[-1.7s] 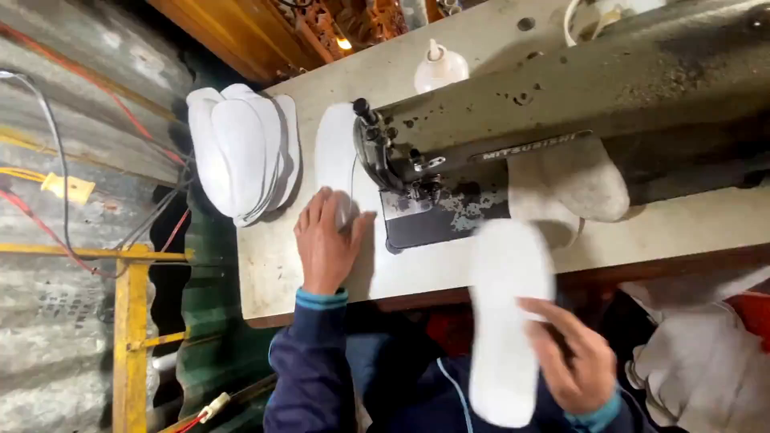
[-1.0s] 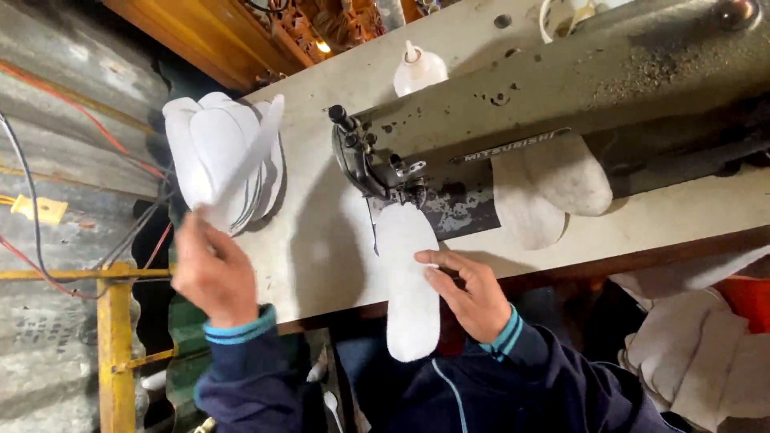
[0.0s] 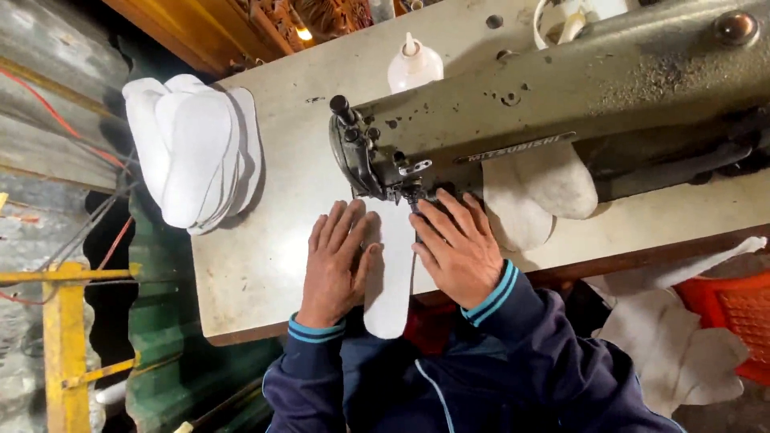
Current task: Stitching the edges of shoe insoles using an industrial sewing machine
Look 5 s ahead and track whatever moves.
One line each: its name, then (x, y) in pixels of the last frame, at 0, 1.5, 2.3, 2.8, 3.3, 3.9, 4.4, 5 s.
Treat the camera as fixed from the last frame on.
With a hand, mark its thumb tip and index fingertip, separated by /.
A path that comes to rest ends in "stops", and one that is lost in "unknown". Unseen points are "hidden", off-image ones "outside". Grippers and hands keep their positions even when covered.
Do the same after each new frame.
white insole: (389, 265) (385, 242) (387, 236) (389, 225) (377, 216) (375, 210) (382, 213) (385, 211)
left hand: (378, 246)/(373, 215) (384, 254)/(372, 221) (382, 254)/(367, 223) (384, 257)/(368, 225) (380, 257)/(369, 223) (384, 253)/(369, 216) (384, 238)/(368, 201) (384, 234)/(370, 194)
right hand: (412, 240)/(412, 218) (403, 247)/(405, 211) (409, 253)/(411, 219) (411, 249)/(409, 216) (406, 243)/(400, 216) (402, 242)/(399, 215) (398, 250)/(403, 214) (407, 249)/(408, 218)

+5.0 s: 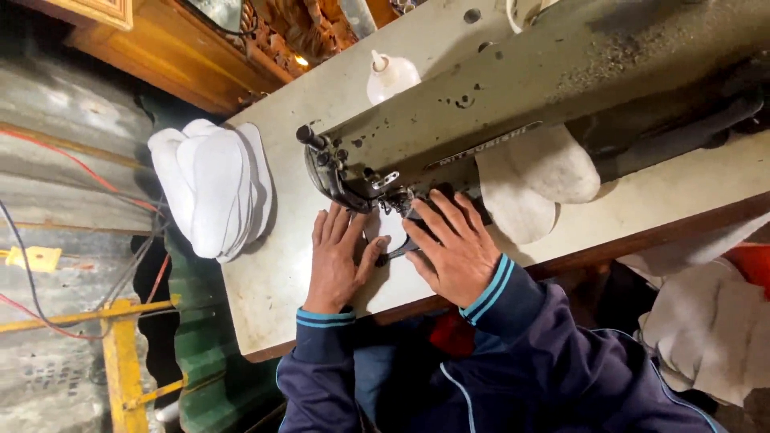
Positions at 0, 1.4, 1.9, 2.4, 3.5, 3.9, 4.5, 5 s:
white insole: (383, 220) (358, 176) (348, 179) (325, 206) (353, 246) (378, 262) (401, 264) (401, 261)
left hand: (386, 242)/(369, 205) (373, 219)/(373, 206) (373, 229)/(372, 214) (380, 248)/(372, 217) (381, 282)/(361, 255) (405, 309)/(386, 281) (428, 329)/(413, 296) (433, 324)/(412, 284)
right hand: (407, 254)/(404, 224) (402, 257)/(402, 221) (403, 258)/(400, 221) (402, 258)/(401, 223) (405, 258)/(402, 220) (407, 258)/(404, 222) (419, 243)/(407, 221) (418, 244)/(407, 223)

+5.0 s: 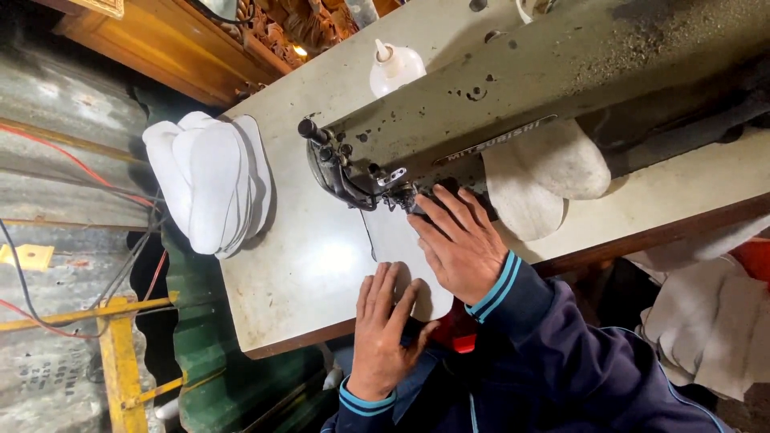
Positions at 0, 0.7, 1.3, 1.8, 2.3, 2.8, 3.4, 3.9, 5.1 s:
white insole: (404, 256) (396, 246) (395, 237) (393, 231) (392, 224) (390, 222) stops
left hand: (437, 321)/(416, 280) (430, 310)/(407, 267) (425, 301)/(400, 254) (421, 292)/(394, 242) (417, 288)/(386, 235) (406, 273)/(381, 231) (403, 266)/(378, 226) (400, 261)/(378, 224) (394, 243)/(377, 211)

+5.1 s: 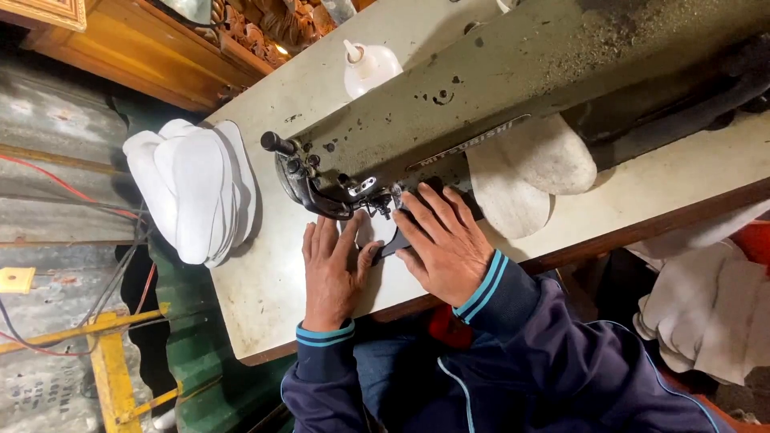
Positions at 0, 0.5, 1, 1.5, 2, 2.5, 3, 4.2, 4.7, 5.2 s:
white insole: (371, 221) (358, 186) (352, 177) (343, 180) (329, 193) (313, 221) (328, 243) (368, 259) (372, 263) (376, 259)
left hand: (379, 247)/(360, 214) (376, 243)/(360, 215) (375, 243)/(360, 216) (377, 242)/(360, 214) (379, 246)/(359, 219) (385, 248)/(365, 225) (391, 255)/(369, 228) (393, 305)/(374, 275) (402, 318)/(387, 290) (413, 324)/(399, 292)

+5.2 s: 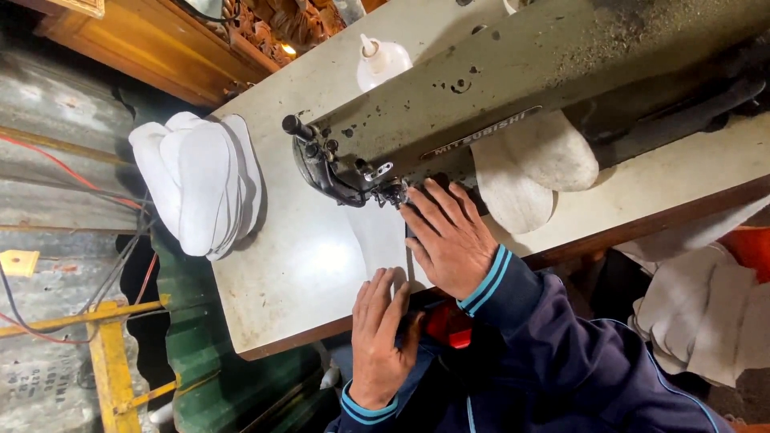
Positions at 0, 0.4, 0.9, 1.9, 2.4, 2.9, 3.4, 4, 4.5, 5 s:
white insole: (384, 250) (390, 245) (389, 237) (387, 227) (386, 223) (385, 219) stops
left hand: (419, 315)/(406, 282) (421, 308)/(407, 277) (421, 296)/(400, 258) (399, 275)/(389, 246) (397, 271)/(382, 240) (396, 257)/(380, 230) (391, 247)/(375, 220) (380, 238)/(367, 212) (376, 231)/(364, 204) (375, 227)/(364, 196)
right hand: (408, 240)/(403, 207) (414, 234)/(404, 206) (414, 234)/(407, 205) (415, 232)/(408, 207) (412, 236)/(408, 207) (404, 243)/(406, 207) (401, 263)/(406, 207) (398, 254)/(406, 205) (405, 246)/(410, 218) (403, 245)/(406, 207)

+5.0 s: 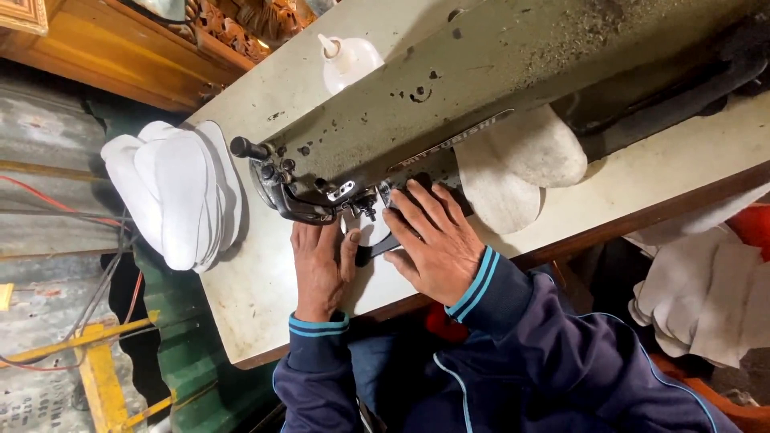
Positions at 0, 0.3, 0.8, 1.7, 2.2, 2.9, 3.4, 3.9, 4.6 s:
white insole: (365, 223) (358, 222) (338, 176) (319, 171) (298, 237) (382, 262) (396, 263) (392, 259) (384, 242)
left hand: (356, 235)/(343, 202) (361, 236)/(347, 204) (355, 226)/(341, 197) (355, 219)/(348, 210) (366, 242)/(350, 218) (399, 279)/(385, 251) (405, 292)/(395, 261) (395, 287)/(379, 254) (393, 277)/(373, 244)
right hand: (384, 254)/(385, 214) (383, 255)/(385, 217) (380, 257)/(382, 211) (380, 257)/(381, 211) (385, 254)/(386, 212) (393, 244)/(387, 215) (398, 240)/(387, 210) (395, 245)/(393, 211) (392, 248)/(393, 212)

